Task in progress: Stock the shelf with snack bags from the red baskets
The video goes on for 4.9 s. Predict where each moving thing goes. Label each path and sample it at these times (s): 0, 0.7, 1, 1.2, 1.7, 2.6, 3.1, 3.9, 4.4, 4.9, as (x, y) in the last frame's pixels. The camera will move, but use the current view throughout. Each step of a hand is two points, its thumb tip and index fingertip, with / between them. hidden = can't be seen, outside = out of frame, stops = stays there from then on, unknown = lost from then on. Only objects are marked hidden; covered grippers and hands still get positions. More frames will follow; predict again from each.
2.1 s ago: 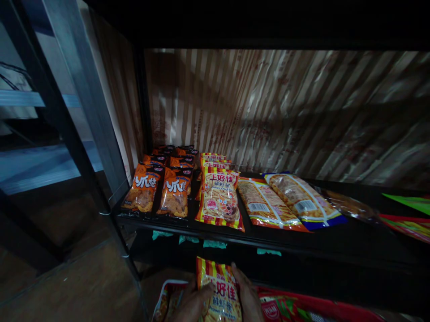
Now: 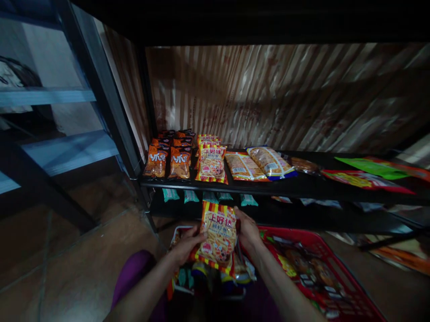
red and yellow striped shrimp cracker bag: (218, 234) (219, 245) (218, 227) (216, 217) (222, 215) (227, 216) (227, 219) (222, 219) (220, 225) (226, 222)
left hand: (207, 235)/(206, 229) (207, 215)/(206, 217) (203, 203)/(203, 206) (200, 195)/(201, 198) (208, 203)/(213, 205) (221, 218)/(214, 211) (218, 218)/(216, 214) (215, 226)/(210, 213) (211, 232)/(209, 217) (215, 226)/(204, 210)

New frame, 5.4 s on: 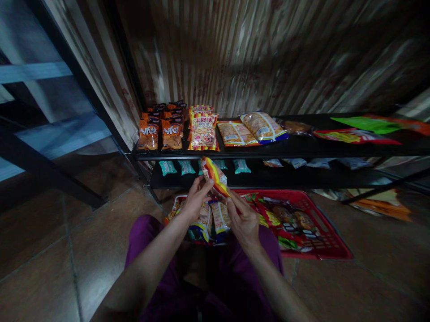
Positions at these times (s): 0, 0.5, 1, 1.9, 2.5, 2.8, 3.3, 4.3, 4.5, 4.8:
red and yellow striped shrimp cracker bag: (216, 178) (207, 180) (211, 182) (207, 183) (208, 184) (213, 178) (213, 191) (215, 196) (215, 195) (206, 183)
left hand: (211, 181)/(210, 176) (199, 173)/(203, 172) (199, 173)/(205, 174) (188, 169)/(199, 171) (191, 172)/(200, 173) (205, 187)/(202, 178) (205, 200)/(202, 186) (207, 208)/(205, 191) (208, 206)/(205, 190) (202, 193)/(197, 183)
right hand: (228, 201)/(226, 192) (217, 209)/(219, 194) (222, 205)/(222, 205) (230, 204)/(229, 201) (235, 198)/(235, 199) (237, 197)/(237, 196) (237, 177)/(234, 173) (230, 167)/(229, 172) (232, 164)/(230, 170) (230, 179)/(229, 175)

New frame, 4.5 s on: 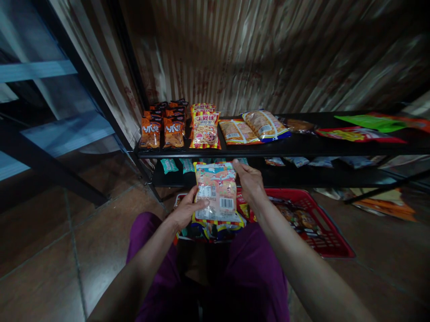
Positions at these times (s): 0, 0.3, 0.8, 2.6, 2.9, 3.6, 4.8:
red and yellow striped shrimp cracker bag: (216, 191) (207, 180) (215, 181) (213, 185) (215, 185) (225, 186) (221, 183)
left hand: (209, 202)/(206, 187) (204, 190)/(198, 180) (197, 178)/(193, 171) (202, 168)/(196, 169) (204, 169)/(198, 169) (206, 183)/(205, 183) (206, 191)/(205, 186)
right hand: (233, 161)/(231, 168) (231, 176)/(230, 172) (228, 197)/(233, 195) (213, 216)/(224, 191) (223, 207)/(229, 187) (234, 199)/(237, 197) (231, 207)/(236, 184)

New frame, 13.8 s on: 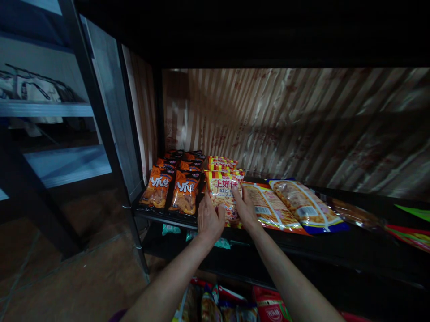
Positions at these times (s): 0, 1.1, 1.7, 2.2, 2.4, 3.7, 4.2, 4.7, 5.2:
left hand: (220, 206)/(207, 192) (225, 206)/(215, 187) (220, 206)/(221, 189) (219, 204)/(215, 187) (217, 203)/(214, 187) (224, 205)/(221, 189) (226, 206)/(220, 188) (222, 205)/(210, 187) (220, 203)/(210, 187)

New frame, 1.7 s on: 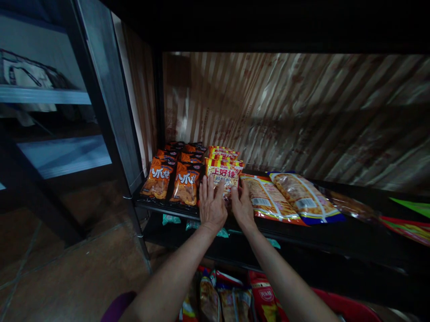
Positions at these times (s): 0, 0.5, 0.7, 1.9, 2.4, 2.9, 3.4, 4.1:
left hand: (222, 197)/(223, 181) (221, 195)/(217, 178) (219, 194)/(216, 178) (226, 196)/(223, 181) (227, 197)/(222, 179) (224, 196)/(212, 179) stops

